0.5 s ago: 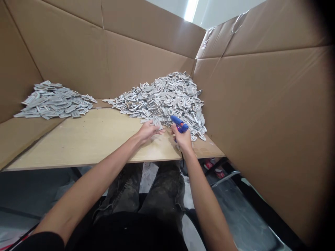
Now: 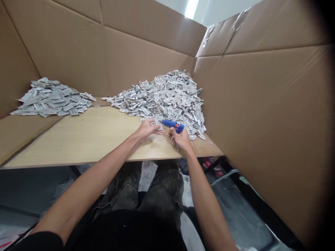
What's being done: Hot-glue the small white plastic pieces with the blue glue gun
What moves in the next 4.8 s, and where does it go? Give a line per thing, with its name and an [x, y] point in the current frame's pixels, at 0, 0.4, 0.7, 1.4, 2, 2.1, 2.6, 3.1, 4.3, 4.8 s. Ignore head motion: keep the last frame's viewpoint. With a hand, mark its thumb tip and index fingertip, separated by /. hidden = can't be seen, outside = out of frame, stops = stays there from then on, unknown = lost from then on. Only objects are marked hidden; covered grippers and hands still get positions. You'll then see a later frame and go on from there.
blue glue gun: [173, 125] [174, 125] [174, 126] [163, 128] [175, 125] [175, 125] [174, 125] [170, 127] [176, 123] [178, 123]
right hand: [170, 125]/[169, 133] [169, 125]/[171, 135] [169, 125]/[171, 134] [158, 130]/[161, 130] [169, 125]/[171, 134] [169, 126]/[171, 134] [168, 125]/[172, 135] [162, 128]/[169, 135] [169, 123]/[176, 131] [171, 123]/[177, 131]

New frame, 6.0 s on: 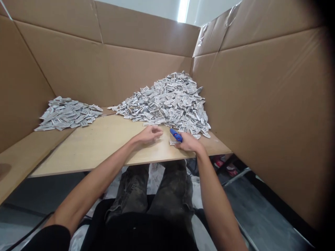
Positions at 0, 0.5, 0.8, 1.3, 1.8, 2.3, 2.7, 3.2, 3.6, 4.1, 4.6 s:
blue glue gun: [176, 135] [168, 132] [157, 139] [158, 140] [175, 128] [178, 125] [177, 125] [177, 125] [179, 124] [174, 126] [173, 125]
small white slotted plastic piece: [173, 143] [163, 141] [148, 129] [149, 128] [153, 127] [156, 129] [155, 128] [157, 130] [159, 132] [162, 133] [160, 131]
left hand: [165, 134]/[164, 134] [164, 145]/[162, 142] [149, 134]/[145, 133] [154, 128]/[150, 128] [158, 131]/[155, 128] [164, 134]/[160, 132] [163, 133]/[160, 132] unknown
right hand: [176, 145]/[176, 141] [168, 141]/[166, 138] [155, 150]/[158, 146] [159, 149]/[159, 145] [166, 135]/[170, 135] [167, 131]/[171, 131] [168, 132]/[170, 132] [172, 130]/[173, 129] [171, 129]/[173, 130] [169, 130]/[171, 132] [165, 129]/[170, 131]

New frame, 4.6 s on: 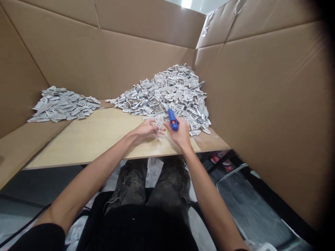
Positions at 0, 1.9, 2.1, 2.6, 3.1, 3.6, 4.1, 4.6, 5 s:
blue glue gun: [173, 120] [160, 126] [172, 120] [172, 122] [171, 123] [163, 127] [176, 120] [181, 117] [181, 119]
small white slotted plastic piece: [160, 125] [154, 121] [153, 118] [156, 123] [157, 125] [155, 126] [144, 127] hidden hidden
left hand: [162, 129]/[160, 125] [161, 123]/[157, 116] [159, 121]/[154, 117] [158, 120]/[154, 123] [158, 121]/[156, 123] [159, 121]/[153, 123] [145, 123]/[141, 124] unknown
right hand: [165, 123]/[170, 126] [160, 127]/[162, 125] [165, 121]/[169, 124] [165, 125]/[170, 131] [164, 125]/[171, 131] [158, 130]/[161, 128] [169, 120]/[175, 126] [174, 118]/[180, 126] [174, 120]/[179, 126]

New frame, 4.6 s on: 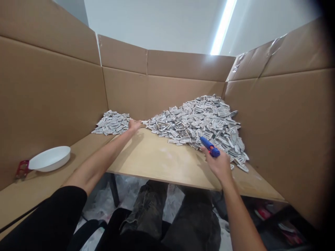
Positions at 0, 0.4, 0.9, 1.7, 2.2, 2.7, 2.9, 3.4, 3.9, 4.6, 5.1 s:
blue glue gun: [210, 147] [209, 148] [199, 152] [189, 156] [201, 149] [202, 147] [199, 146] [204, 145] [197, 147] stops
small white slotted plastic piece: hidden hidden [171, 142] [176, 143] [188, 150] [187, 153] [187, 154] [189, 154] [189, 154] [184, 145] [182, 143]
right hand: [202, 147]/[207, 156] [201, 149]/[207, 156] [194, 154]/[199, 157] [188, 164]/[188, 161] [196, 156]/[198, 154] [194, 151]/[196, 150] [193, 150]/[195, 151] [199, 149]/[199, 150] [196, 151]/[197, 153] [190, 149]/[195, 152] [190, 150]/[194, 157]

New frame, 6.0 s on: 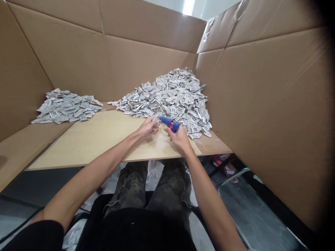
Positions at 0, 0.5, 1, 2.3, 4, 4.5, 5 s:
blue glue gun: [170, 123] [170, 124] [166, 125] [170, 125] [172, 124] [177, 124] [169, 131]
small white slotted plastic piece: [156, 119] [157, 120] [157, 121] [158, 126] hidden hidden hidden
right hand: [163, 126]/[169, 133] [162, 127]/[167, 131] [158, 127]/[163, 130] [163, 127]/[166, 130] [169, 126]/[171, 130] [174, 130]/[175, 128] [169, 138]/[167, 134]

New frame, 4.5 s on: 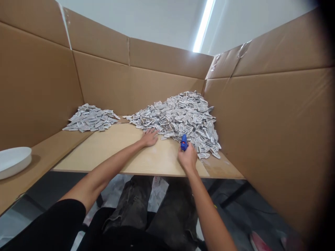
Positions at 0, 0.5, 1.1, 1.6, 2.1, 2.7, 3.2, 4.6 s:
blue glue gun: [184, 142] [176, 148] [184, 142] [185, 140] [181, 140] [178, 141] [182, 139] [178, 143]
small white slotted plastic piece: hidden [162, 139] [161, 136] [166, 142] [171, 145] [169, 146] [166, 142] [166, 140]
left hand: [157, 138]/[159, 131] [163, 142]/[160, 143] [162, 138]/[159, 135] [170, 140]/[165, 141] [173, 153]/[170, 153] [175, 154]/[166, 154] [169, 138]/[168, 142] [166, 146]/[167, 144]
right hand: [182, 148]/[183, 146] [176, 155]/[174, 151] [180, 148]/[180, 146] [179, 144]/[181, 144] [176, 147]/[178, 146] [173, 146]/[177, 147] [175, 141]/[179, 144] [172, 145]/[175, 149]

